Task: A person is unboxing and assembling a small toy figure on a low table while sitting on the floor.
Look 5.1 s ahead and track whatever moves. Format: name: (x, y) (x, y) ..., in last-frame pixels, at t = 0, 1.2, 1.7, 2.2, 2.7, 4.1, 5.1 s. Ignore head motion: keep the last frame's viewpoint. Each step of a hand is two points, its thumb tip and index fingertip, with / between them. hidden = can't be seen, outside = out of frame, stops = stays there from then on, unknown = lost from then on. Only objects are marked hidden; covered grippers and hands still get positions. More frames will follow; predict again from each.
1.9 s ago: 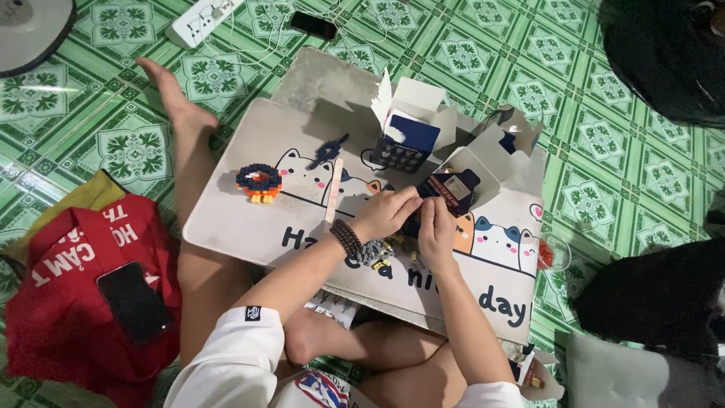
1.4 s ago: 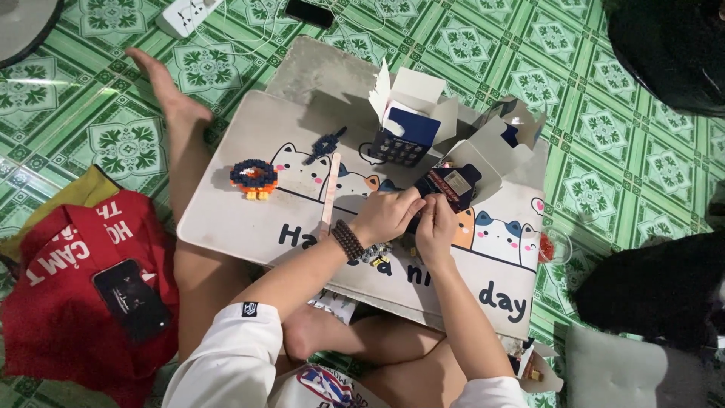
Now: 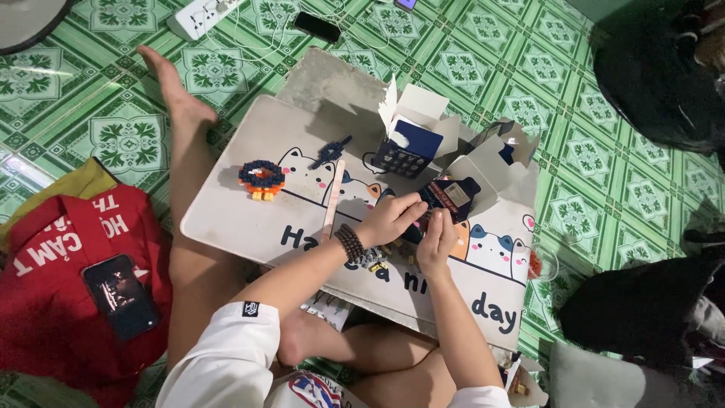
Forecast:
left hand: (424, 201)/(414, 221) (416, 197)/(415, 207) (416, 197)/(418, 193) (419, 195)/(425, 196) (420, 197)/(420, 197) (423, 200)/(423, 198) (423, 202)/(424, 204)
right hand: (443, 213)/(424, 227) (433, 207)/(419, 206) (432, 203)/(431, 195) (427, 204)/(428, 200) (429, 206)/(427, 200) (432, 204)/(427, 202) (432, 208)/(424, 213)

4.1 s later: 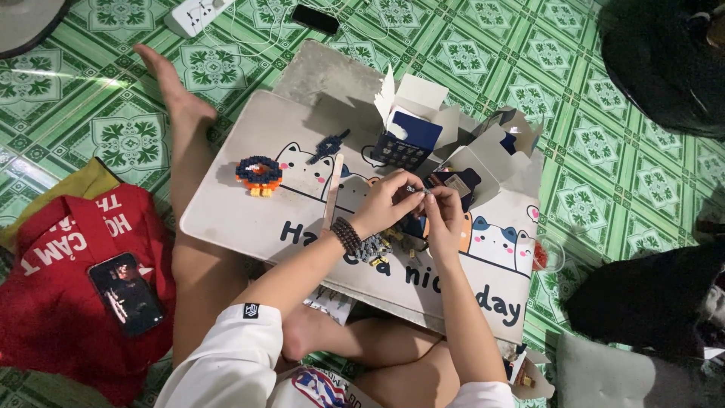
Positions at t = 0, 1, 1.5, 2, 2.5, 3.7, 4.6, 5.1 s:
small grey brick piece: (424, 192) (424, 197) (410, 199) (412, 188) (424, 193) (424, 200) stops
left hand: (423, 191)/(423, 190) (424, 194)/(424, 196) (406, 200)/(413, 195) (414, 187)/(420, 176) (426, 190)/(429, 185) (424, 193)/(421, 200) (427, 203)/(425, 205) (425, 205)/(422, 208)
right hand: (432, 196)/(428, 194) (432, 200)/(424, 206) (409, 205)/(411, 210) (419, 204)/(418, 205) (425, 200)/(422, 196) (429, 201)/(423, 202) (428, 202)/(423, 205) (428, 205)/(424, 211)

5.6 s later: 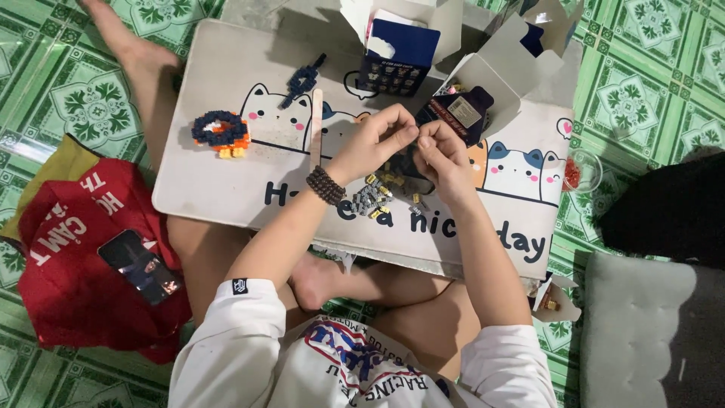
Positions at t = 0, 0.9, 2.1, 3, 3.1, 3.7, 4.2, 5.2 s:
left hand: (418, 124)/(415, 138) (414, 132)/(401, 141) (411, 132)/(411, 136) (414, 142)/(413, 149) (415, 142)/(414, 150) (415, 140)/(398, 157) (411, 141)/(420, 136) (408, 140)/(428, 131)

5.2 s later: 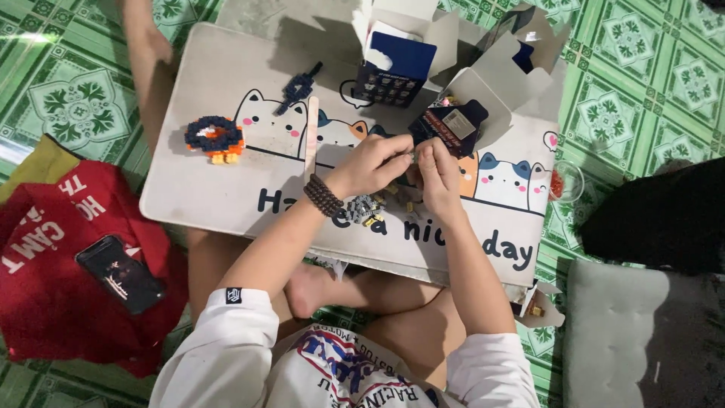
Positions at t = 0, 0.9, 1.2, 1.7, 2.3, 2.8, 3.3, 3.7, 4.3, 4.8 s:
open navy toy box with a label on its flap: (460, 116) (460, 116) (460, 116) (460, 116) (460, 116) (460, 116) (460, 116) (460, 116) (485, 147) (472, 335)
pile of grey and yellow mini bricks: (368, 207) (368, 207) (368, 207) (368, 207) (368, 207) (384, 210) (392, 212) (375, 212) (396, 213) (413, 213)
black tweezers: hidden hidden hidden (435, 197) (435, 197) (435, 197) (440, 201) (447, 199) (455, 195) (455, 195)
pale pink nail file stick: (312, 137) (312, 137) (312, 137) (312, 137) (312, 137) (312, 137) (312, 137) (316, 143) (326, 180) (326, 180)
left hand: (407, 150)/(426, 142) (402, 154)/(426, 138) (404, 157)/(427, 143) (389, 138)/(395, 140) (401, 142)/(395, 122) (421, 187)/(420, 186) (416, 194)/(422, 197) (408, 190)/(413, 167) (419, 247)/(440, 187) (427, 223)/(434, 198)
right hand: (430, 148)/(414, 162) (414, 151)/(412, 169) (414, 156)/(419, 174) (435, 150)/(424, 168) (429, 202)/(435, 185) (465, 193)/(479, 180) (448, 205)/(439, 187) (457, 158)/(496, 127) (503, 184)/(509, 193) (455, 396)/(458, 405)

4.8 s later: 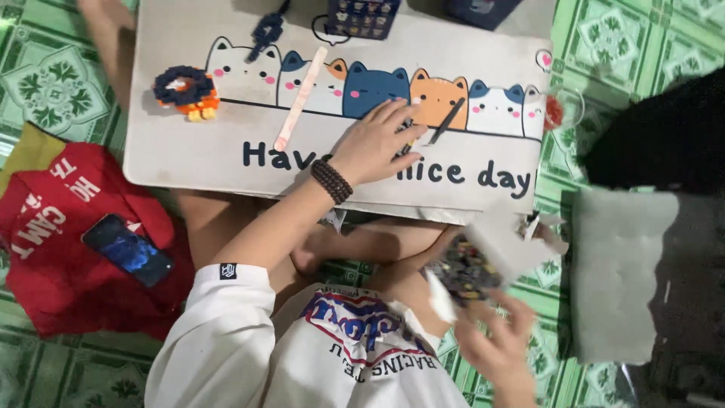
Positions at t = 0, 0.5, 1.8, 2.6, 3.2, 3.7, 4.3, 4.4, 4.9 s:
open navy toy box with a label on its flap: (476, 263) (391, 255) (389, 230) (397, 233) (379, 229) (396, 230) (392, 229) (392, 229) (381, 230)
pile of grey and yellow mini bricks: (404, 148) (406, 141) (422, 168) (420, 194) (402, 191) stops
left hand: (419, 155)/(425, 129) (412, 150)/(417, 133) (431, 178)/(436, 148) (422, 188)/(428, 187) (367, 163)/(393, 159) (374, 220)/(387, 168) (378, 250)/(385, 192) (367, 250)/(377, 196) (339, 223)/(355, 215)
right hand: (461, 317)/(464, 324) (383, 293)/(384, 273) (373, 244)/(364, 233) (372, 244)/(363, 234) (366, 243)/(357, 233) (373, 255)/(365, 246) (359, 251)/(360, 238) (358, 250)/(360, 237) (365, 247)/(354, 238)

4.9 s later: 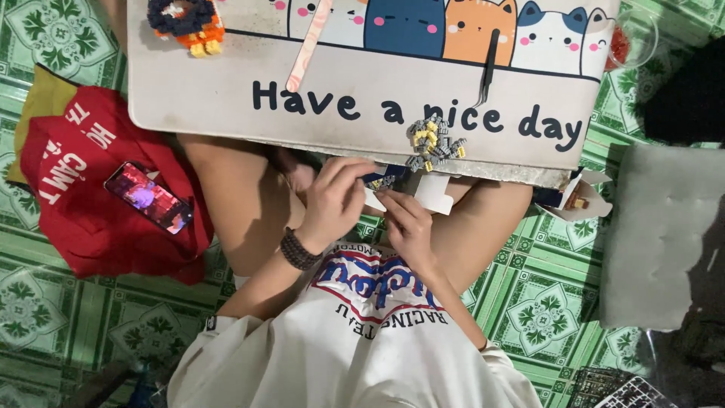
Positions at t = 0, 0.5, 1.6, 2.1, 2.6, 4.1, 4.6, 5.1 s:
open navy toy box with a label on its flap: (404, 187) (424, 188) (429, 196) (432, 200) (440, 199) (394, 189) (418, 224) (433, 217)
left hand: (359, 178)/(376, 170) (413, 199)/(416, 170) (447, 175)/(457, 167) (444, 180)/(448, 176) (432, 189)/(446, 184) (294, 166)/(300, 160) (327, 156)/(314, 154) (313, 162)/(310, 167)
right hand: (386, 204)/(375, 195) (390, 214)/(388, 210) (389, 207)/(382, 194) (391, 210)/(385, 205) (390, 210)/(390, 219) (384, 224)/(379, 215) (407, 261)/(406, 255) (428, 252)/(423, 253)

